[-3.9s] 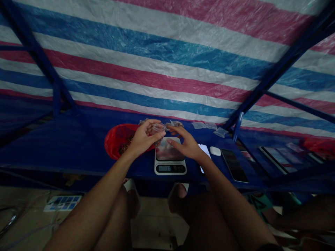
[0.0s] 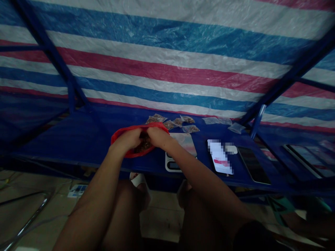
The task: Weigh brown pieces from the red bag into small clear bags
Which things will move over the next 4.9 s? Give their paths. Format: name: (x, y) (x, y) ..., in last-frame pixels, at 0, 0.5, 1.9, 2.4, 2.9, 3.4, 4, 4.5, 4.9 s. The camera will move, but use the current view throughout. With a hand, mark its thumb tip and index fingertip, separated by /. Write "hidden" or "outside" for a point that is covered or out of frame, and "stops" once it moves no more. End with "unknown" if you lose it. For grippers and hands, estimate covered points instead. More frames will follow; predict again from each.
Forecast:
left hand: (143, 139)/(146, 137) (142, 136)/(146, 136) (155, 138)/(156, 136) (179, 136)/(185, 138) (180, 137)/(188, 139) (180, 137)/(187, 140) (153, 136)/(157, 138) (149, 143)/(152, 139) (147, 135)/(150, 137)
right hand: (150, 136)/(148, 137) (154, 131)/(149, 135) (184, 136)/(175, 133) (189, 127)/(183, 124) (189, 128)/(183, 125) (189, 128)/(184, 125) (188, 127)/(184, 126) (185, 130)/(181, 130) (184, 130)/(180, 130)

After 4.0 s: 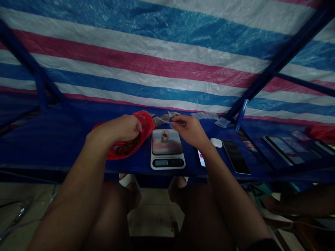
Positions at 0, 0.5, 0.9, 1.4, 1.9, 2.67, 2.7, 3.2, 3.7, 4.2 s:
left hand: (136, 134)/(141, 135) (134, 142)/(138, 137) (131, 134)/(135, 136) (155, 130)/(160, 132) (163, 132)/(171, 136) (168, 135)/(172, 133) (168, 135)/(172, 133) (167, 128)/(170, 130) (127, 148)/(132, 144) (137, 135)/(140, 135)
right hand: (173, 123)/(169, 122) (170, 126)/(166, 126) (169, 126)/(165, 127) (171, 126)/(167, 126) (173, 127)/(169, 128) (174, 126)/(168, 129) (174, 126)/(168, 129) (174, 126)/(169, 127) (175, 123)/(171, 124) (175, 123)/(171, 124)

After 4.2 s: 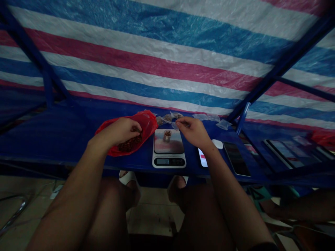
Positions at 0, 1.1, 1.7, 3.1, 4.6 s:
left hand: (140, 133)/(143, 134) (169, 132)/(174, 131) (168, 133)/(174, 131) (132, 140)/(136, 139) (172, 122)/(174, 120)
right hand: (177, 123)/(173, 124) (176, 134)/(173, 135) (176, 131)/(173, 134) (171, 128)/(169, 130) (170, 127)/(169, 120)

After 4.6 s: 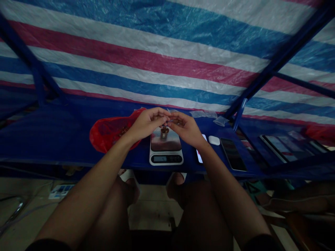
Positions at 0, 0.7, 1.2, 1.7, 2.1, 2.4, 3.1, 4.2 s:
red plastic bag of brown pieces: (114, 132) (114, 132) (121, 133) (118, 133) (103, 133) stops
left hand: (168, 119)/(170, 117) (127, 134)/(130, 134) unknown
right hand: (166, 124)/(165, 117) (168, 129)/(164, 129) (145, 138)/(144, 140) (140, 141)/(140, 144) (166, 126)/(163, 128) (168, 127)/(165, 128) (163, 126)/(158, 126) (169, 127)/(169, 126)

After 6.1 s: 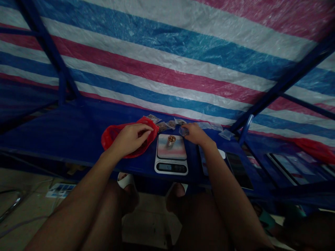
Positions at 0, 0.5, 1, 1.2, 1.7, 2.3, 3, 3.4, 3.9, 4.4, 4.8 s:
small clear zip bag of brown pieces: (184, 130) (174, 133) (164, 137) (159, 134) (154, 134) (157, 141) (156, 140) (154, 138) (155, 137) (156, 137) (160, 138)
small clear measuring cup: (171, 142) (171, 142) (171, 142) (171, 142) (171, 142) (171, 139) (166, 139) (162, 136) (165, 133) (172, 135) (169, 143)
left hand: (152, 132)/(154, 132) (173, 148)/(170, 123) (168, 137)/(165, 128) (164, 132)/(159, 124) (160, 140)/(158, 132) (160, 146)/(160, 137) (162, 145)/(160, 138) (161, 144)/(160, 135) (162, 143)/(160, 133) (161, 139)/(159, 131) (168, 138)/(159, 129)
right hand: (186, 135)/(179, 130) (172, 138)/(173, 132) (197, 132)/(195, 126) (198, 138)/(201, 143) (176, 146)/(178, 136) (171, 144)/(170, 138) (167, 144)/(162, 134) (166, 141)/(161, 128) (168, 137)/(164, 127) (174, 141)/(171, 131) (171, 141)/(170, 133)

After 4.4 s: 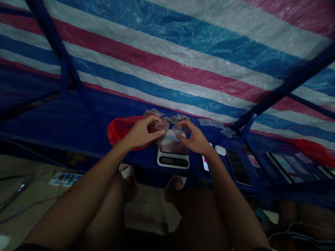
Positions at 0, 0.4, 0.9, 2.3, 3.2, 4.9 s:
red plastic bag of brown pieces: (126, 131) (126, 131) (126, 131) (126, 131) (126, 131) (140, 124)
small clear zip bag of brown pieces: (160, 130) (164, 131) (168, 131) (172, 132) (172, 136) (188, 123)
small clear measuring cup: (176, 130) (174, 137) hidden hidden hidden hidden
left hand: (165, 132)/(163, 125) (172, 132)/(163, 123) (176, 141)/(173, 124) (172, 126)/(169, 127) (174, 130)/(173, 131) (126, 115)/(129, 104)
right hand: (178, 136)/(175, 126) (175, 135)/(174, 127) (175, 128)/(175, 131) (178, 128)/(179, 131) (174, 129)/(174, 134) (162, 121)/(158, 119)

